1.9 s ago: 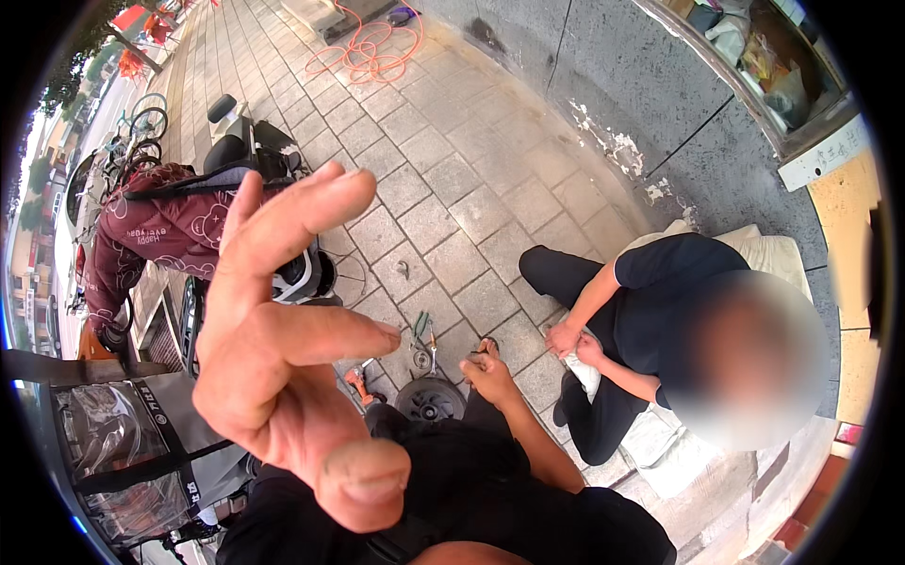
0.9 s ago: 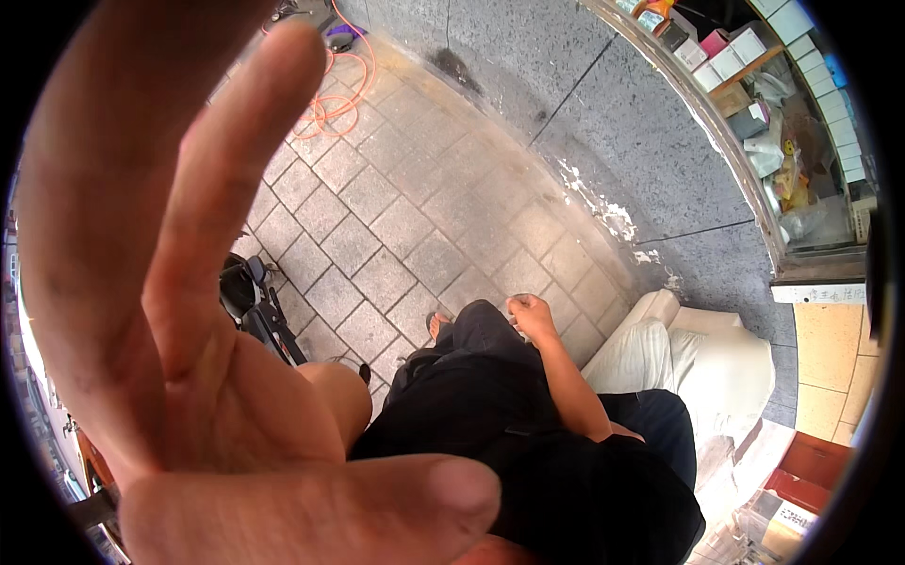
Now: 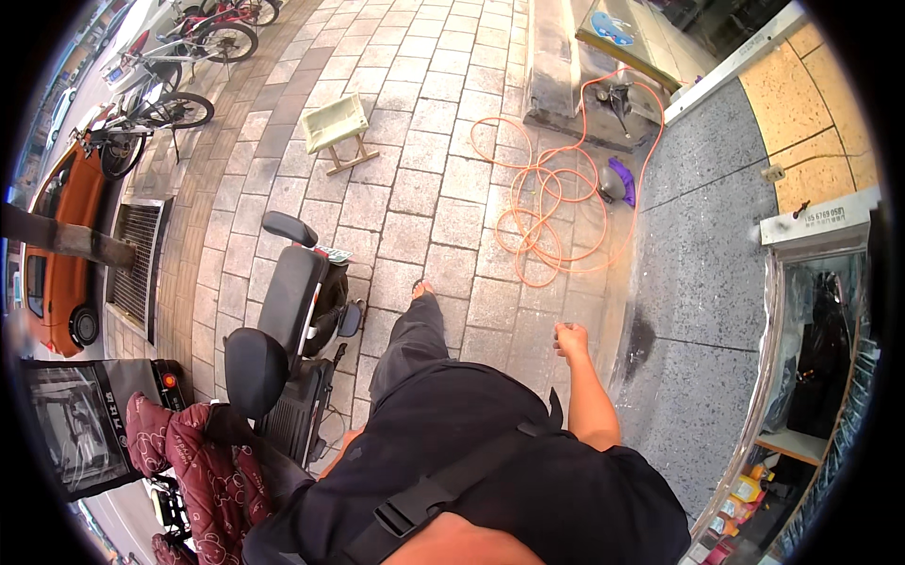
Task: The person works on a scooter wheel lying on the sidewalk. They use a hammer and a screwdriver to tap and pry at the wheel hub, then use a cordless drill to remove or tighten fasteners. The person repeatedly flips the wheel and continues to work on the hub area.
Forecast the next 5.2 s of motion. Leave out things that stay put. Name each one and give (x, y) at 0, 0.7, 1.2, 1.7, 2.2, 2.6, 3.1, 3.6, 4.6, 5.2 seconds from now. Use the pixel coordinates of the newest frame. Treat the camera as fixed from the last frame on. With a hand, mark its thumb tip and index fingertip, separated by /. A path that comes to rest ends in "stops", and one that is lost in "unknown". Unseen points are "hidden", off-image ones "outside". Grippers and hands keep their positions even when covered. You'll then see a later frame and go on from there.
left hand: (359, 411)/(365, 425) (359, 275)/(370, 290) (454, 291)/(462, 294) (401, 285)/(409, 294) (432, 300)/(439, 309) (432, 295)/(444, 298) (425, 293)/(438, 294) (423, 297)/(438, 299) (428, 297)/(438, 303) (409, 307)/(416, 315)
right hand: (556, 325)/(557, 330) (495, 145)/(500, 149) (423, 104)/(428, 107) (425, 111)/(429, 111) (429, 123)/(439, 121) (428, 121)/(435, 120) (444, 123)/(443, 120) (433, 124)/(436, 122) (425, 121)/(432, 122) (455, 115)/(460, 116)

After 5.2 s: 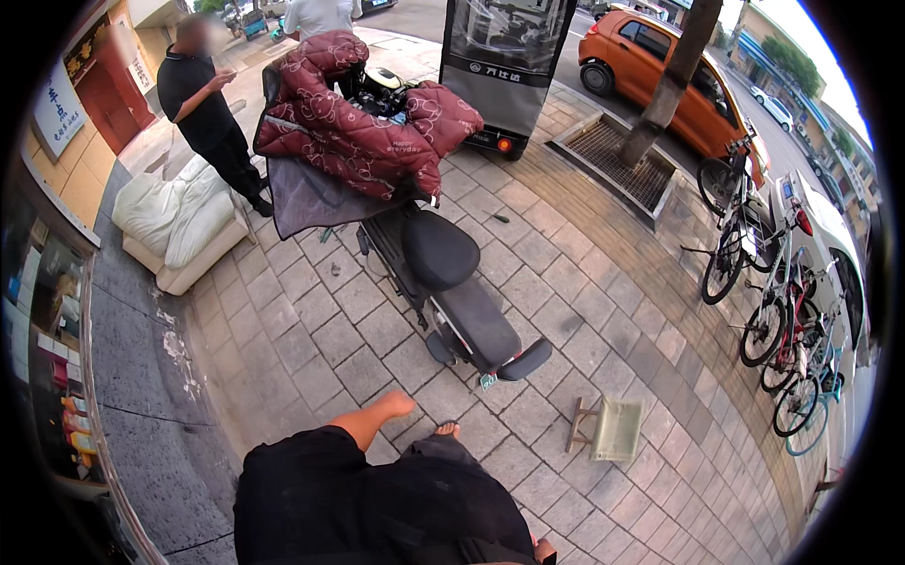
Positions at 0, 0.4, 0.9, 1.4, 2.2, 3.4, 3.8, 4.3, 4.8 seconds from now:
left hand: (410, 404)/(403, 403) (388, 414)/(382, 410) (431, 423)/(426, 427) (452, 439)/(442, 436) (430, 432)/(422, 428) (422, 450)/(412, 447) (446, 434)/(439, 433) (453, 428)/(445, 425) (489, 424)/(480, 423)
right hand: (544, 536)/(540, 539) (549, 537)/(546, 539) (547, 564)/outside outside (593, 518)/(591, 520) (563, 564)/(561, 564) outside outside outside

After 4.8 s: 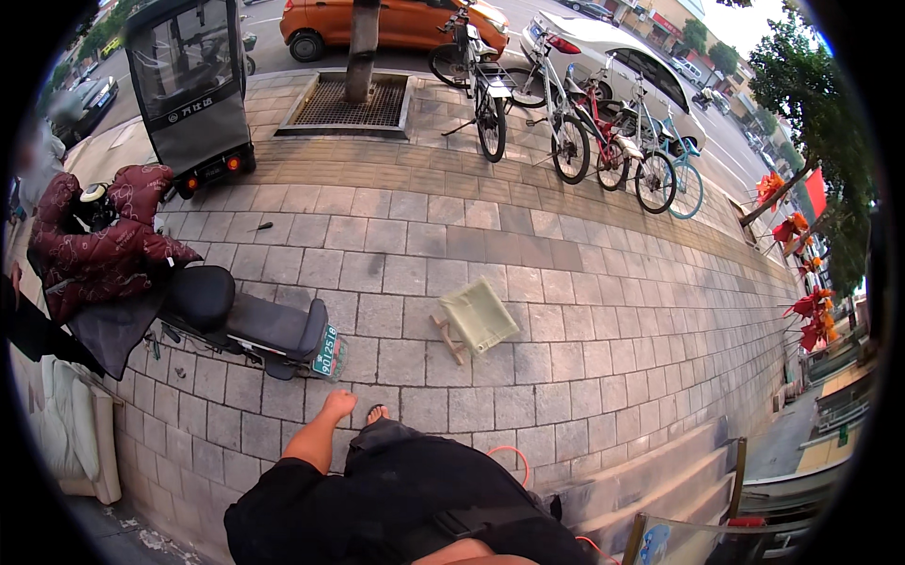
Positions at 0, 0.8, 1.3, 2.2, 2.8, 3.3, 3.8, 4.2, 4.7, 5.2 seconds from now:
left hand: (354, 399)/(350, 403) (337, 421)/(331, 419) (336, 407)/(335, 415) (334, 421)/(333, 426) (336, 422)/(336, 428) (339, 430)/(338, 438) (343, 402)/(342, 405) (348, 393)/(346, 395) (456, 366)/(450, 368) (555, 343)/(549, 345)
right hand: (507, 505)/(507, 507) (500, 503)/(499, 506) (501, 504)/(500, 508) (507, 499)/(506, 505) (507, 493)/(505, 499) (509, 492)/(508, 498) (539, 504)/(543, 503) (512, 523)/(512, 522) (518, 518)/(513, 521) (521, 507)/(517, 510)

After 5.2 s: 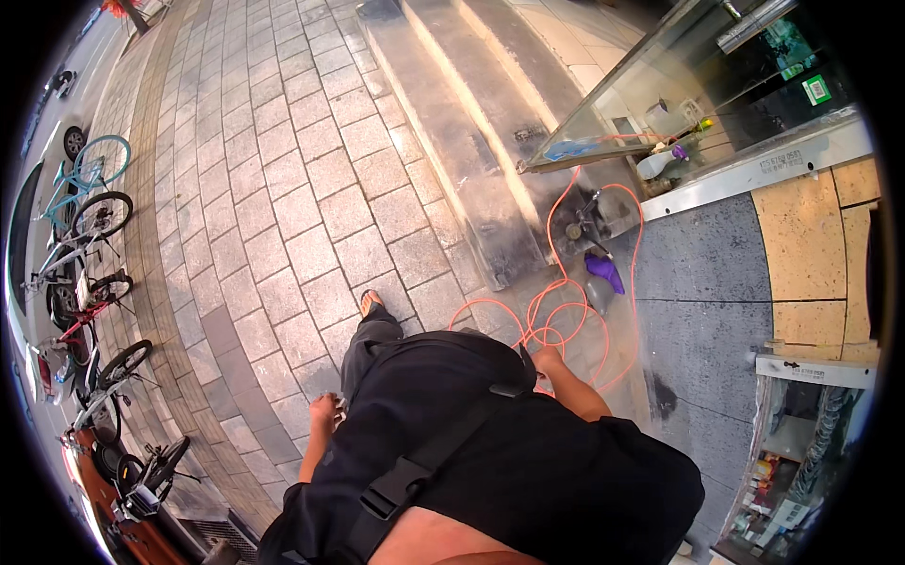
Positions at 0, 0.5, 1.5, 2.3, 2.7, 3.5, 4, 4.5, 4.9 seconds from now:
left hand: (334, 396)/(337, 396) (274, 237)/(275, 240) (371, 8)/(372, 13) outside outside (647, 7)/(645, 11) (656, 15)/(653, 17) (705, 59)/(703, 61) (750, 116)/(749, 118)
right hand: (528, 363)/(533, 369) (467, 312)/(471, 324) (499, 155)/(500, 164) (580, 98)/(572, 99) (604, 89)/(597, 96) (657, 48)/(651, 51) (671, 77)/(669, 73) (709, 87)/(705, 85) (779, 159)/(778, 160)

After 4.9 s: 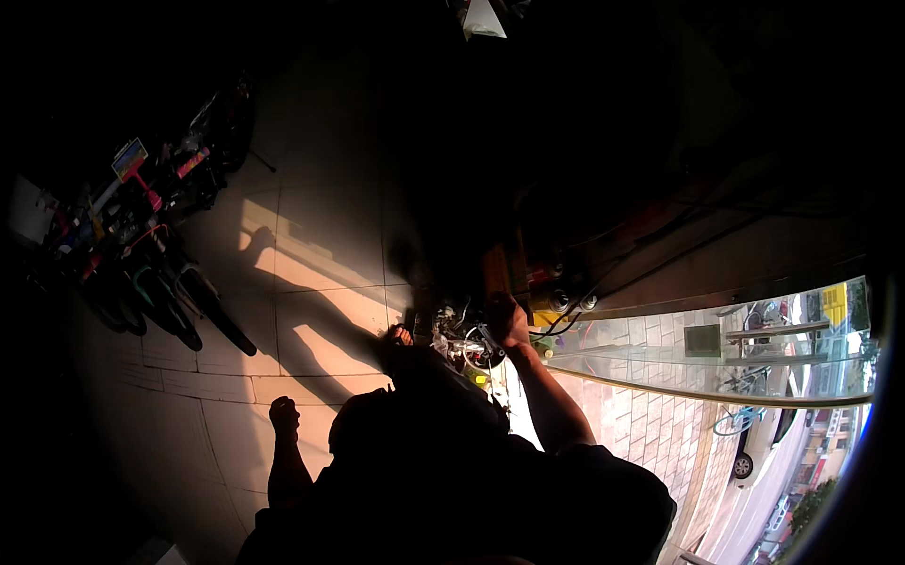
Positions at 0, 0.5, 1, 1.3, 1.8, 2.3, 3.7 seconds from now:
left hand: (290, 400)/(289, 397) (318, 240)/(319, 239) (414, 175)/(411, 180) (442, 182)/(440, 179) (458, 172)/(459, 174) (418, 178)/(423, 173) (465, 407)/(467, 398)
right hand: (487, 308)/(491, 307) (539, 69)/(548, 58) (599, 122)/(604, 99) (623, 126)/(647, 112) (587, 73)/(608, 73) (609, 110)/(614, 90) (296, 490)/(294, 492)

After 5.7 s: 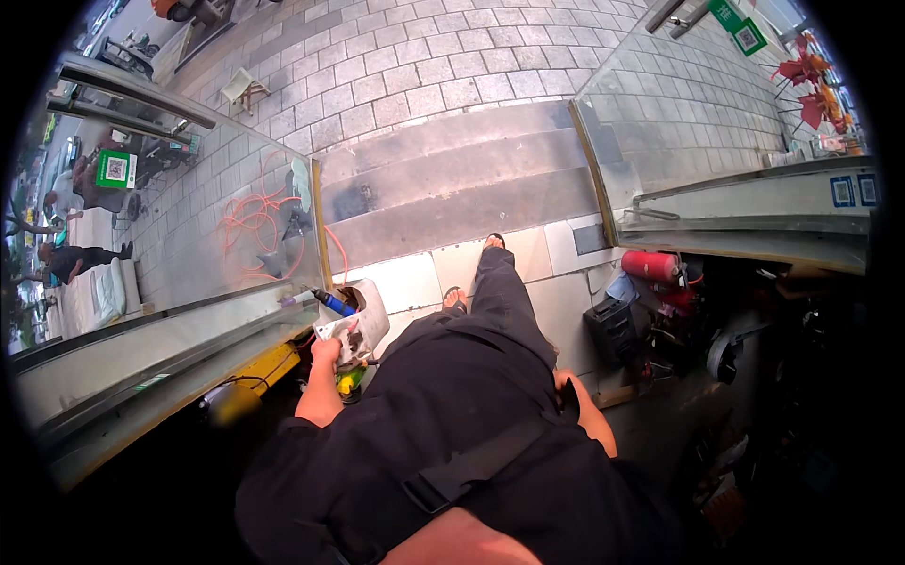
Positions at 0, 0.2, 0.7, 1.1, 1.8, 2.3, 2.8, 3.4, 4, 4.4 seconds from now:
wooden-handled hammer: hidden hidden (567, 156) (530, 116) (477, 69) hidden hidden (282, 42) (227, 91) (198, 124)
white plastic tool container with tools: (355, 322) (358, 282) (368, 243) (368, 202) (352, 167) (363, 154) (344, 149) (316, 136) (255, 177) (219, 209)
left hand: (339, 344)/(331, 338) (346, 303)/(334, 303) (360, 259)/(352, 265) (367, 220)/(360, 229) (362, 172)/(353, 181) (373, 156)/(371, 162) (356, 143)/(358, 149) (325, 120)/(327, 126) (258, 165)/(264, 167) (217, 204)/(222, 205)
right hand: (551, 380)/(553, 383) (568, 303)/(571, 306) (571, 177)/(578, 181) (538, 139)/(543, 143) (484, 78)/(489, 81) (444, 52)/(451, 53) (374, 32)/(375, 32) (291, 37)/(292, 34) (250, 81)/(252, 81) (202, 118)/(203, 116)

